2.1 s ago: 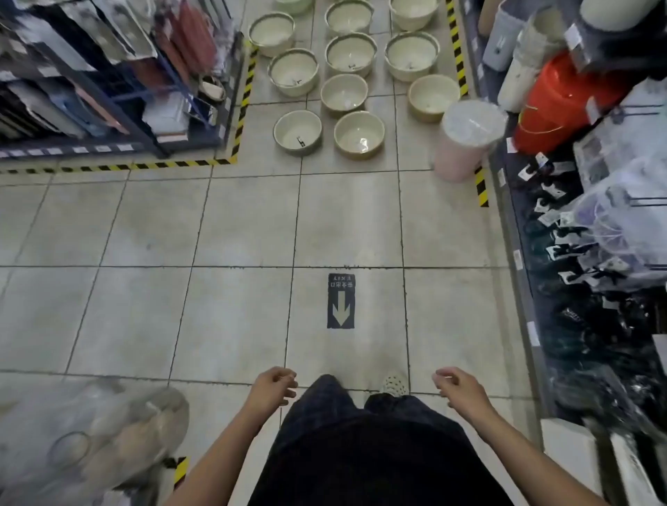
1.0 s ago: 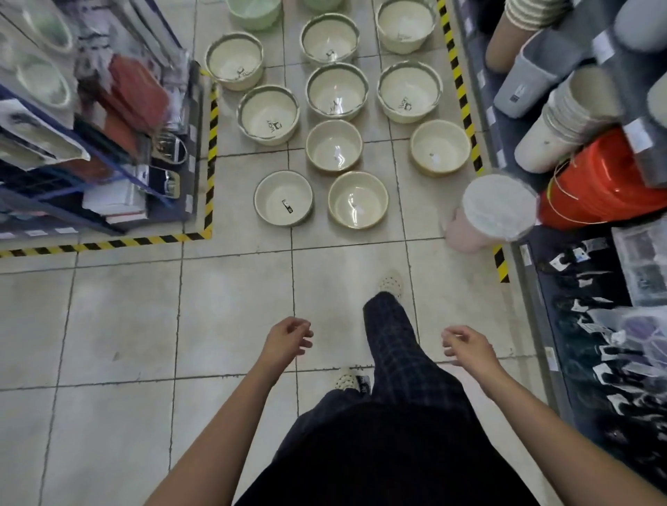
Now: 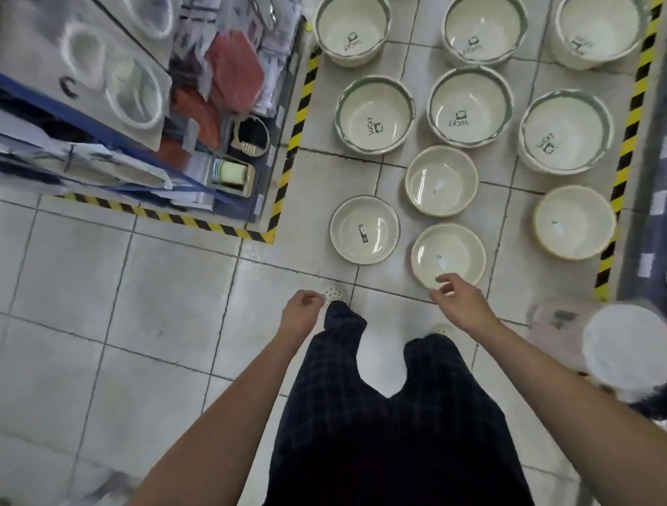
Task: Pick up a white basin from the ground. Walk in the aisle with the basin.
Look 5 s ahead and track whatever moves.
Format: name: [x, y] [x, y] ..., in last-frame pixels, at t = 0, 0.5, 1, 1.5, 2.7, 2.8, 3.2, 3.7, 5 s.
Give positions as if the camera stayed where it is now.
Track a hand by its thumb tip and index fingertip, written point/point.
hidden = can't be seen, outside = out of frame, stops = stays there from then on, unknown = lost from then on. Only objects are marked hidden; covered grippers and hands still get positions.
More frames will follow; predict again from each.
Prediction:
white basin with gray rim: [365, 230] [365, 230] [365, 229] [372, 220] [452, 258] [450, 258] [448, 259] [451, 265] [588, 230]
left hand: [322, 297]/[321, 298] [333, 229]/[328, 234] [341, 226]/[329, 226] [337, 221]/[335, 220] [423, 239]/[423, 232] [422, 239]/[422, 232] [421, 242]/[424, 233] [428, 246]/[433, 240] [561, 198]/[567, 192]
right hand: [429, 289]/[435, 280] [388, 238]/[402, 234] [388, 231]/[402, 222] [405, 230]/[409, 218] [477, 282]/[489, 270] [474, 282]/[487, 270] [471, 281]/[486, 270] [474, 288]/[481, 284] [617, 264]/[624, 261]

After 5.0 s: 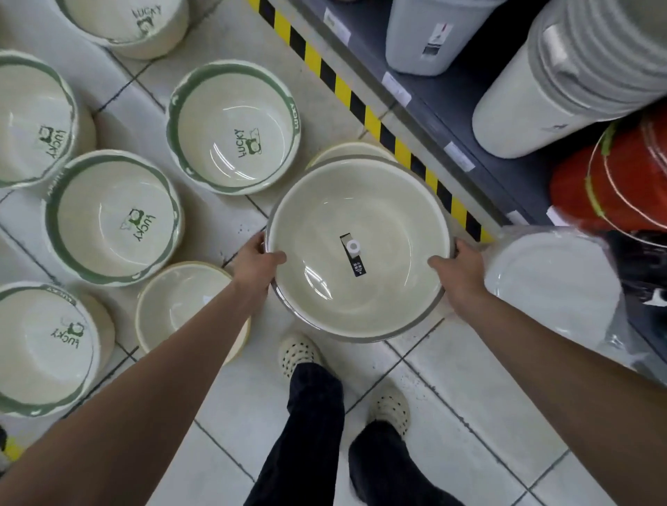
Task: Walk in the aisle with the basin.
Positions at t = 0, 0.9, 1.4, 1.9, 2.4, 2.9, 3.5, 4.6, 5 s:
white basin with gray rim: [360, 248] [360, 194] [357, 195] [358, 198] [322, 235] [204, 300] [177, 344] [203, 330] [207, 326]
left hand: [283, 262]/[282, 241] [307, 218]/[307, 203] [308, 216]/[309, 201] [305, 214]/[307, 215] [264, 261]/[265, 261] [151, 361]/[152, 359] [157, 407]/[157, 408] [187, 382]/[191, 382] [199, 378]/[190, 375]
right hand: [432, 261]/[433, 247] [414, 196]/[413, 190] [405, 197]/[405, 191] [401, 203]/[403, 195] [377, 227]/[379, 208] [257, 264]/[256, 239] [210, 296]/[200, 287] [229, 293]/[213, 276] [232, 290]/[221, 276]

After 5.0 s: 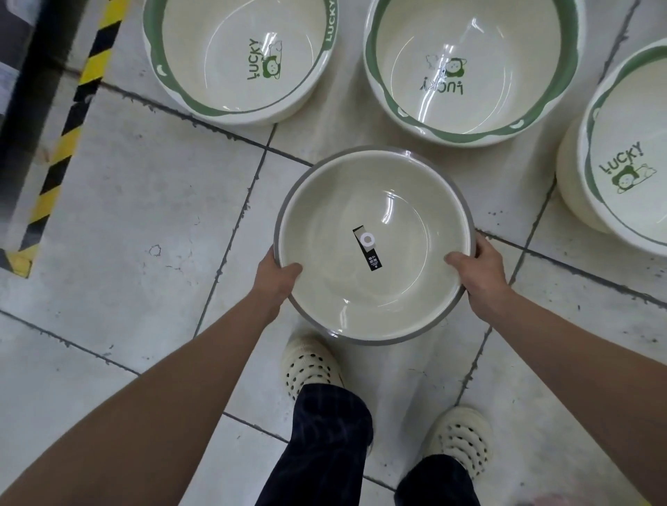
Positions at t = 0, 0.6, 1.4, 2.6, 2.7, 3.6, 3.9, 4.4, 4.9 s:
white basin with gray rim: [374, 245] [502, 250] hidden outside outside outside outside outside outside
green-trimmed Lucky basin: [622, 149] [622, 149] [622, 149] [622, 149] [622, 149] [622, 149] outside hidden hidden
left hand: [299, 267]/[294, 250] [336, 240]/[342, 227] unknown
right hand: [447, 259]/[453, 232] [664, 287]/[661, 259] unknown

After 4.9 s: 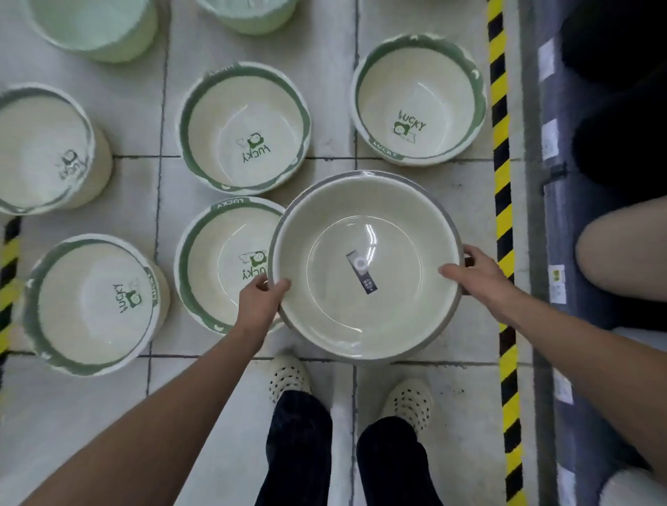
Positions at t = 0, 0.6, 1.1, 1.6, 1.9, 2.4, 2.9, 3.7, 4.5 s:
white basin with gray rim: [366, 266] [203, 279] [222, 272] [236, 271] [237, 272] [179, 294] outside [9, 325] [63, 312]
green-trimmed Lucky basin: [227, 261] [227, 261] [227, 261] [227, 261] [208, 214] hidden hidden hidden hidden
green-trimmed Lucky basin: [94, 304] [94, 304] [94, 304] [94, 304] [94, 304] [94, 304] [94, 304] hidden [57, 274]
left hand: [287, 282]/[286, 282] [134, 331]/[134, 324] [170, 314]/[170, 314] [192, 312]/[190, 307] [191, 312]/[181, 310] [128, 359]/[121, 357] outside outside [41, 371]/[22, 365]
right hand: [441, 268]/[451, 248] [261, 252]/[275, 227] [279, 251]/[277, 236] [285, 250]/[280, 239] [281, 249]/[286, 226] [228, 246]/[223, 230] [36, 274]/[43, 253] [41, 275]/[34, 260] [98, 268]/[99, 253]

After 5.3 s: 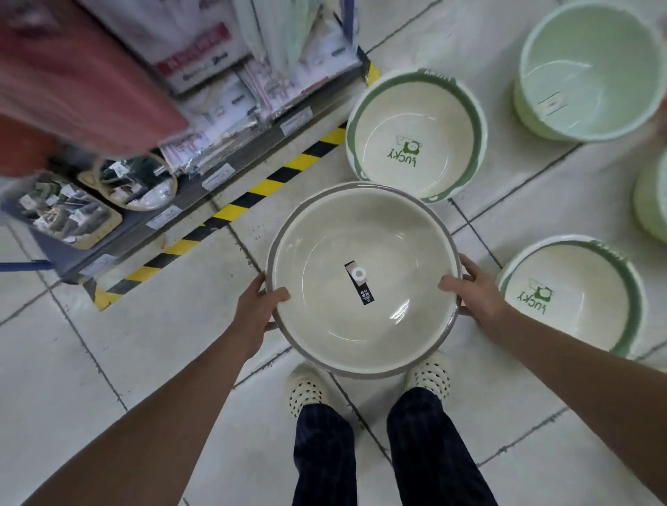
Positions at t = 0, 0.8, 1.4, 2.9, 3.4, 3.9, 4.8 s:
white basin with gray rim: [364, 281] [456, 133] [434, 115] [429, 144] [611, 175] outside [623, 331]
left hand: [291, 295]/[282, 271] [353, 139]/[344, 120] [357, 113]/[356, 101] [372, 133]/[367, 127] [542, 117]/[527, 108] outside [622, 265]/[607, 255]
right hand: [440, 288]/[444, 262] [565, 149]/[587, 115] [507, 137]/[521, 115] [485, 162]/[492, 150] outside outside [615, 396]/[622, 391]

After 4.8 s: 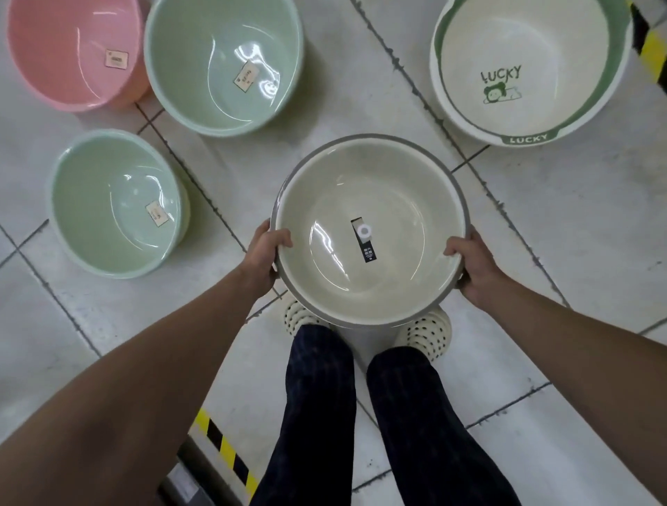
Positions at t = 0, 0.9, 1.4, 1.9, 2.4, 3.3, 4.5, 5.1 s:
white basin with gray rim: [370, 232] [366, 237] [421, 217] [599, 4] outside [558, 17] outside outside
green-trimmed Lucky basin: [530, 65] [530, 65] [530, 65] [530, 65] [496, 48] [434, 19] hidden hidden
left hand: [291, 248]/[290, 226] [295, 251]/[298, 230] [320, 226]/[326, 205] [424, 33]/[415, 28] outside outside/[463, 29] outside outside
right hand: [446, 255]/[443, 230] [430, 261]/[433, 233] [525, 244]/[522, 210] outside outside outside/[628, 11] outside outside

